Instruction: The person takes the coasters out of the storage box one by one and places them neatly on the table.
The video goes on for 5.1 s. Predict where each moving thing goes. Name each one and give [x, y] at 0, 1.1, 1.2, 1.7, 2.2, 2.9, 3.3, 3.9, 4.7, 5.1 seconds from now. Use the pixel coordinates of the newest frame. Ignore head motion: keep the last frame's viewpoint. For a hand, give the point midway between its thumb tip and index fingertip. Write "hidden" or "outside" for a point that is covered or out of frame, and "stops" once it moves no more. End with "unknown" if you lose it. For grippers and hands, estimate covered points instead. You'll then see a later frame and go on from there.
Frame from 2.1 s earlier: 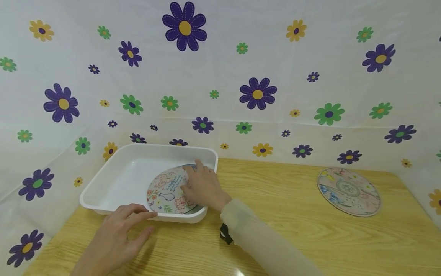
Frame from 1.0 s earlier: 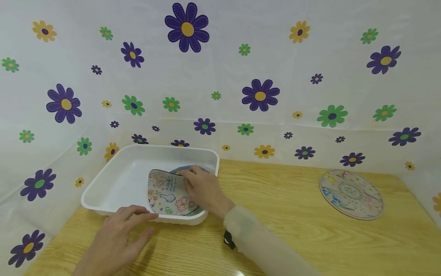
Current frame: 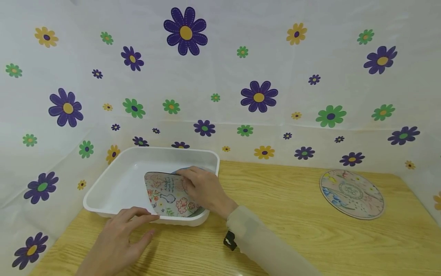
pale floral doodle coaster: [173, 192] [175, 191] [178, 191] [181, 192] [180, 191] [183, 189] [185, 188] [189, 187] [195, 185] [203, 182]
right hand: [176, 174] [183, 170] [184, 173] [186, 177] [188, 173] [194, 173] [197, 172] [203, 173] [210, 171] [216, 169]

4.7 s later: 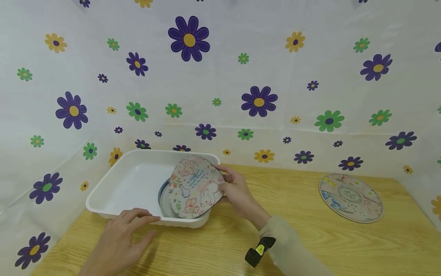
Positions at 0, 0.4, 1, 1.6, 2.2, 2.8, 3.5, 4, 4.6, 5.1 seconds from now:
pale floral doodle coaster: [196, 187] [204, 184] [212, 183] [219, 181] [227, 180] [234, 178] [244, 180] [254, 181] [263, 182] [269, 185]
right hand: [210, 173] [217, 171] [224, 170] [231, 169] [241, 169] [249, 169] [258, 172] [266, 173] [276, 175] [280, 177]

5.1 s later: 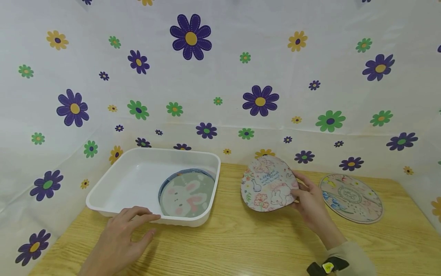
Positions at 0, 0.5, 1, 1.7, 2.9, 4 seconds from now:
pale floral doodle coaster: [269, 184] [276, 184] [281, 185] [285, 186] [288, 189] [290, 190]
right hand: [281, 177] [287, 179] [291, 180] [295, 180] [297, 179] [304, 184]

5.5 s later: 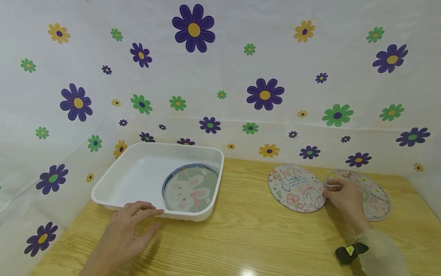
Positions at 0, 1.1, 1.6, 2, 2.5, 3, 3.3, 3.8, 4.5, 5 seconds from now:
right hand: [313, 185] [303, 191] [298, 196] [289, 197] [280, 199] [274, 201] [271, 201] [266, 197] [257, 199] [251, 197]

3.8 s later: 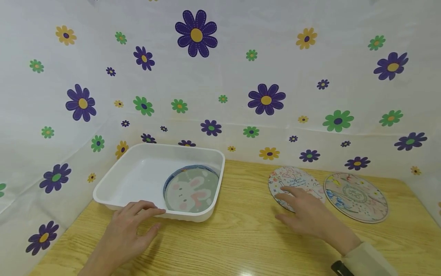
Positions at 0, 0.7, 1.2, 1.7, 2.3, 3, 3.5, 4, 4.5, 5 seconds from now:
right hand: [265, 201] [256, 203] [250, 201] [242, 199] [234, 199] [223, 199] [214, 199] [209, 199] [203, 199] [197, 196]

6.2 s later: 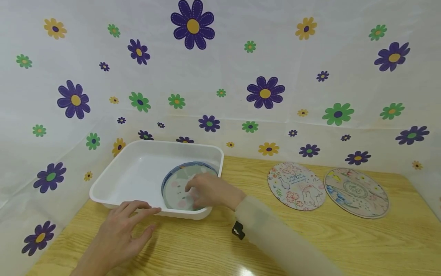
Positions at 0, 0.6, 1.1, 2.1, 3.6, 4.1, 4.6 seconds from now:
right hand: [185, 195] [183, 198] [182, 198] [187, 200] [183, 193] [180, 182] [185, 180]

